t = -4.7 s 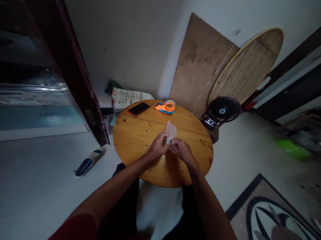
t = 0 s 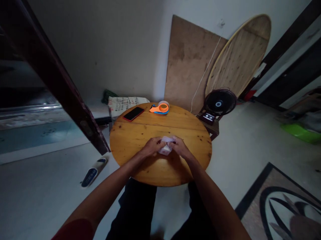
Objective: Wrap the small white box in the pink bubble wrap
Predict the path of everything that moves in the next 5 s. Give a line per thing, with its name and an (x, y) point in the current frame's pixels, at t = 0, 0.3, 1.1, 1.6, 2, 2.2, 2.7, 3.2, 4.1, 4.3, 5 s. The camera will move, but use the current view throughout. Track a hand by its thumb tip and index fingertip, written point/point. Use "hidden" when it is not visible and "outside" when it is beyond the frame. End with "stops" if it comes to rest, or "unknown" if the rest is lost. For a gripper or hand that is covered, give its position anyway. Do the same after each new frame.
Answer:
small white box: (166, 149) (166, 147) (166, 145) (165, 144) (163, 144) (163, 144) (163, 142) (166, 140) stops
left hand: (166, 145)/(167, 144) (166, 144)/(168, 140) (165, 141)/(165, 141) (164, 139)/(165, 139) (164, 138)/(164, 139) (164, 138)/(164, 139) (162, 139)/(163, 135) (162, 143)/(166, 140) (161, 142)/(162, 139) (158, 142)/(161, 138) (163, 144)/(165, 140)
right hand: (170, 145)/(168, 144) (168, 140)/(166, 138) (168, 144)/(166, 141) (168, 141)/(165, 138) (167, 144)/(165, 139) (167, 146)/(164, 140) (167, 143)/(165, 139) (167, 144)/(168, 137) (166, 145)/(168, 137) (166, 146)/(168, 137) (170, 131)/(170, 129)

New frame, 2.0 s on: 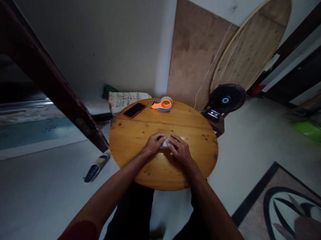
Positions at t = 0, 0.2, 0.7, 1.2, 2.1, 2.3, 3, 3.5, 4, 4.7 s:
left hand: (166, 137)/(166, 138) (166, 137)/(166, 139) (164, 138)/(165, 134) (164, 142)/(168, 139) (162, 142)/(164, 139) (160, 142)/(162, 137) (165, 144)/(167, 140) (166, 142)/(168, 140) stops
right hand: (169, 144)/(167, 138) (169, 146)/(166, 139) (169, 143)/(167, 138) (169, 144)/(171, 136) (169, 145)/(171, 136) (168, 146)/(170, 136) (172, 129)/(173, 127) (169, 133)/(167, 130) (170, 146)/(164, 142) (170, 144)/(168, 139)

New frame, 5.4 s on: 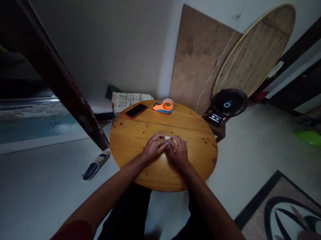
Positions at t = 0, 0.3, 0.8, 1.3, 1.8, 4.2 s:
small white box: (168, 143) (167, 143) (167, 142) (166, 142) (167, 141) (172, 132)
pink bubble wrap: (168, 143) (168, 144) (168, 143) (165, 143) (166, 142) (171, 133)
left hand: (166, 144)/(168, 142) (166, 144)/(169, 143) (166, 144)/(169, 144) (157, 140)/(159, 134) (160, 144)/(160, 130) (139, 115)/(132, 107)
right hand: (169, 145)/(167, 141) (170, 145)/(168, 142) (169, 146)/(168, 139) (170, 146)/(168, 142) (169, 146)/(167, 143) (186, 129)/(184, 128)

